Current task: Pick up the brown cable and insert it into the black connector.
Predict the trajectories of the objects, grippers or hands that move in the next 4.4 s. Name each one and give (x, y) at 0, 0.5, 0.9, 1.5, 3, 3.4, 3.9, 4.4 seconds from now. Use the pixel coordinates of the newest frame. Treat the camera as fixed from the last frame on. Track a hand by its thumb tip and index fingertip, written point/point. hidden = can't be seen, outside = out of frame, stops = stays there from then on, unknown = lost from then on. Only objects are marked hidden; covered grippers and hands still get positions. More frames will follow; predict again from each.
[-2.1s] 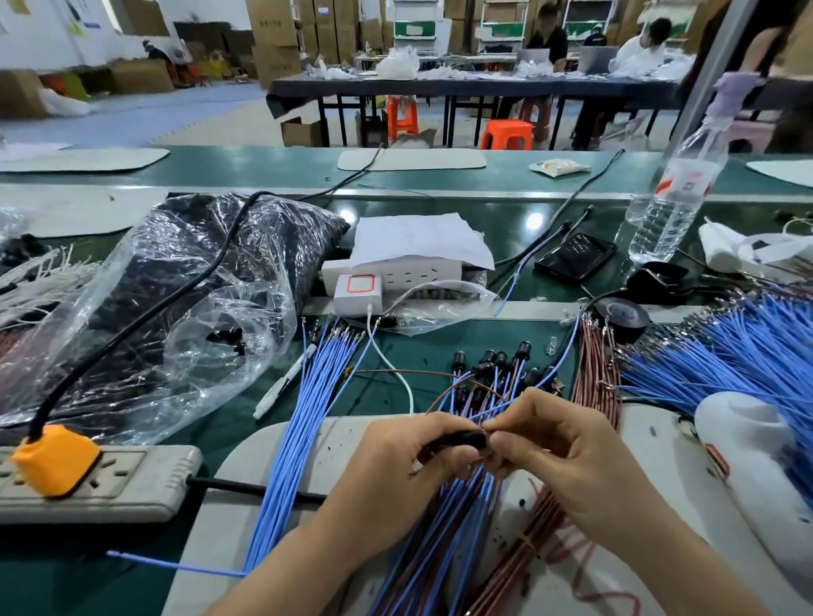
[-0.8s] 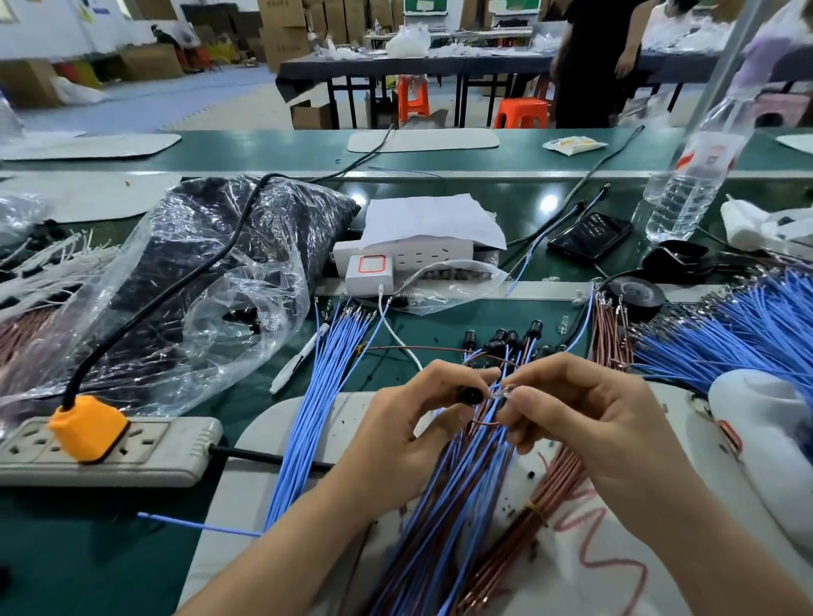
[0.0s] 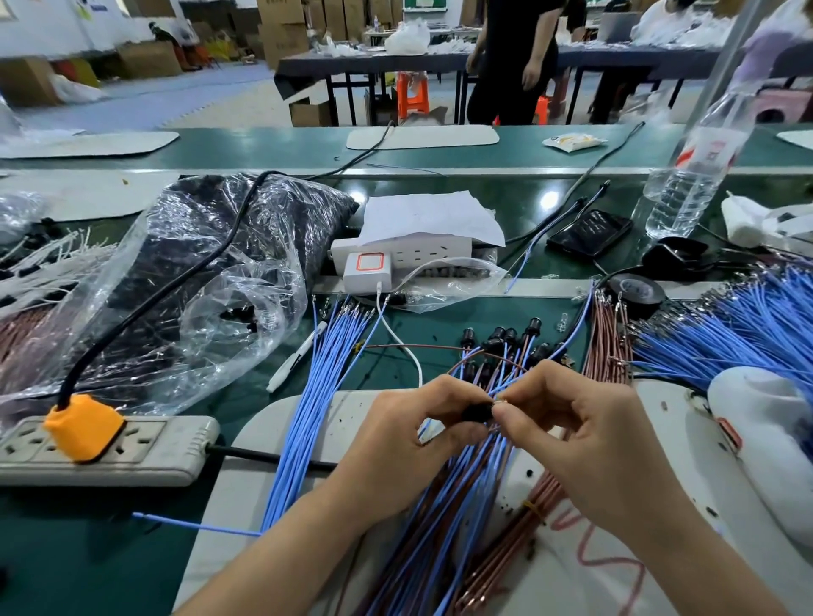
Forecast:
black connector: (480, 411) (490, 437) (490, 440) (484, 423) (478, 411) (463, 385) (478, 394) (484, 404)
brown cable: (465, 359) (457, 364) (460, 362) (455, 365) (461, 361) (477, 408) (469, 414) (469, 356)
blue cable: (556, 353) (543, 361) (547, 357) (540, 363) (540, 360) (562, 352) (545, 361) (542, 360)
left hand: (486, 423)/(495, 397) (497, 449)/(494, 432) (494, 452)/(490, 445) (487, 428)/(487, 423) (482, 411)/(483, 410) (459, 393)/(470, 381) (469, 390)/(484, 376) (475, 401)/(480, 380)
right hand: (489, 415)/(497, 418) (502, 434)/(500, 439) (500, 442)/(503, 454) (503, 428)/(498, 429) (494, 410)/(495, 420) (499, 394)/(497, 380) (468, 409)/(472, 402) (478, 420)/(468, 400)

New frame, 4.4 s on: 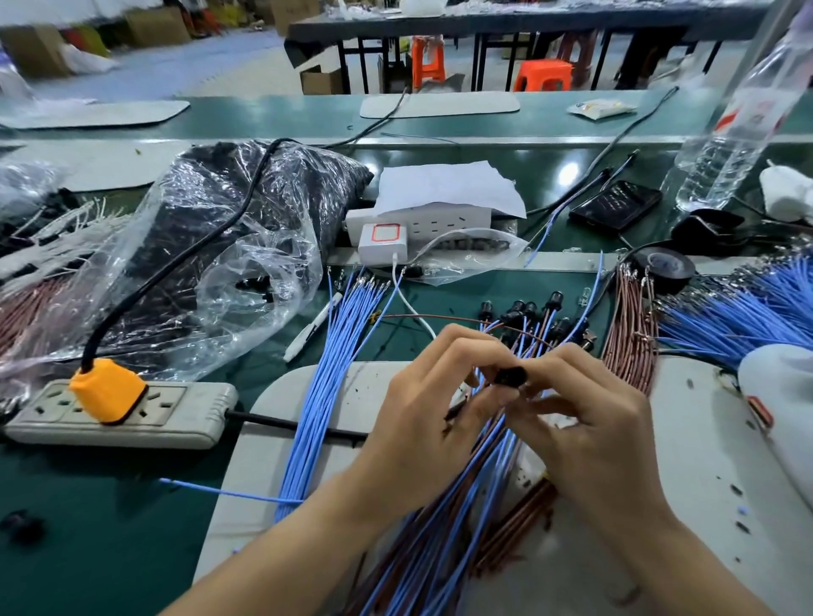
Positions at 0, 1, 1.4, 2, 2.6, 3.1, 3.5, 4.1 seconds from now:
left hand: (501, 373)/(507, 351) (499, 371)/(505, 351) (506, 374)/(515, 347) (501, 375)/(510, 370) (518, 383)/(523, 351) (526, 393)/(526, 363) (520, 392)/(520, 360) (512, 388)/(508, 361)
right hand: (502, 392)/(493, 373) (500, 387)/(497, 368) (496, 385)/(496, 365) (495, 387)/(494, 377) (500, 382)/(497, 367) (500, 393)/(485, 381) stops

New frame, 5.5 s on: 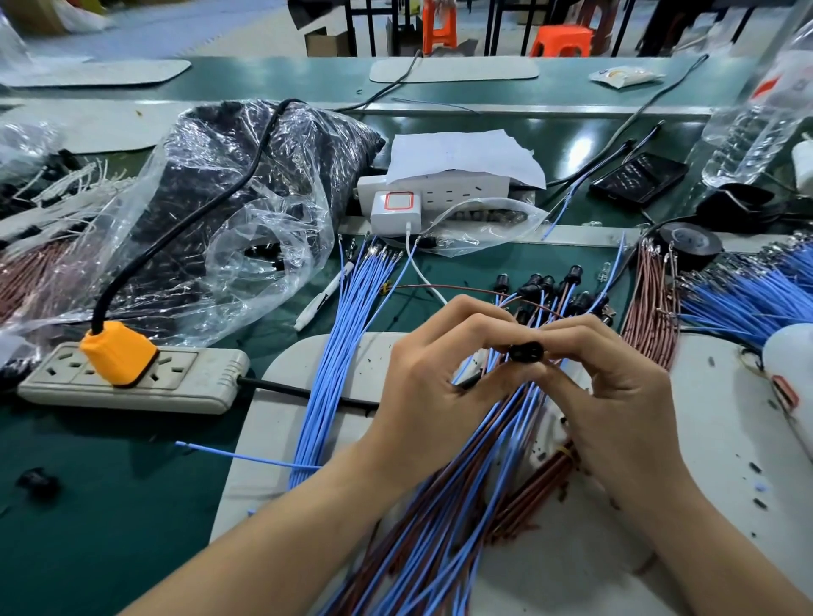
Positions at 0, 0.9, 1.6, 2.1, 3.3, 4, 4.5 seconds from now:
black connector: (526, 352) (520, 342) (517, 348) (519, 348) (527, 367) (527, 347) (513, 332)
brown cable: (511, 301) (534, 368) (532, 371) (538, 371) (502, 310) (499, 305) (531, 357)
blue cable: (593, 307) (596, 300) (599, 297) (608, 295) (611, 304) (598, 298) (631, 286)
left hand: (529, 355)/(528, 326) (529, 357)/(530, 324) (522, 357)/(529, 326) (525, 357)/(526, 330) (535, 360)/(537, 351) (531, 363)/(536, 348) (510, 342)/(522, 323)
right hand: (516, 362)/(517, 343) (535, 336)/(540, 326) (538, 348)/(535, 336) (552, 352)/(557, 338) (556, 384)/(545, 369) (555, 348)/(548, 342) (568, 341)/(565, 322)

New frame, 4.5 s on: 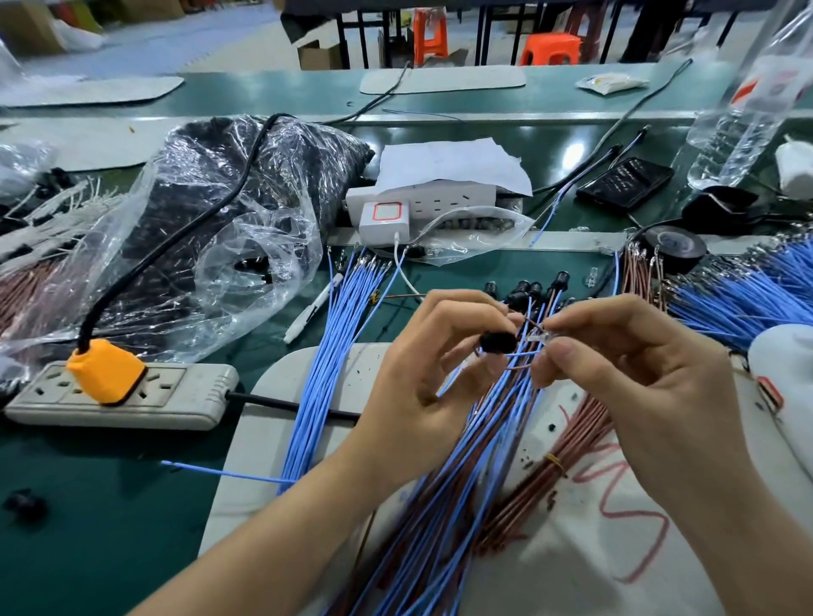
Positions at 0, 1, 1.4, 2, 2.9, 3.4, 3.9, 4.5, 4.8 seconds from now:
black connector: (498, 342) (513, 362) (524, 369) (523, 373) (522, 385) (518, 402) (492, 358) (505, 353) (501, 357)
brown cable: (516, 367) (495, 308) (494, 314) (492, 315) (485, 319) (487, 322) (493, 318) (513, 379) (492, 313)
blue cable: (610, 295) (600, 305) (603, 311) (586, 326) (579, 328) (571, 335) (607, 300) (592, 304) (585, 307)
left hand: (496, 352)/(507, 333) (509, 369)/(514, 343) (527, 383)/(533, 352) (525, 395)/(524, 371) (515, 397)/(524, 379) (519, 416)/(518, 397) (511, 358)/(513, 345) (505, 365)/(518, 331) (499, 365)/(512, 331)
right hand: (551, 351)/(547, 331) (528, 368)/(534, 360) (552, 370)/(540, 374) (544, 371)/(552, 386) (544, 396)/(540, 388) (536, 409)/(541, 406) (565, 343)/(574, 346) (544, 358)/(538, 343) (525, 365)/(527, 349)

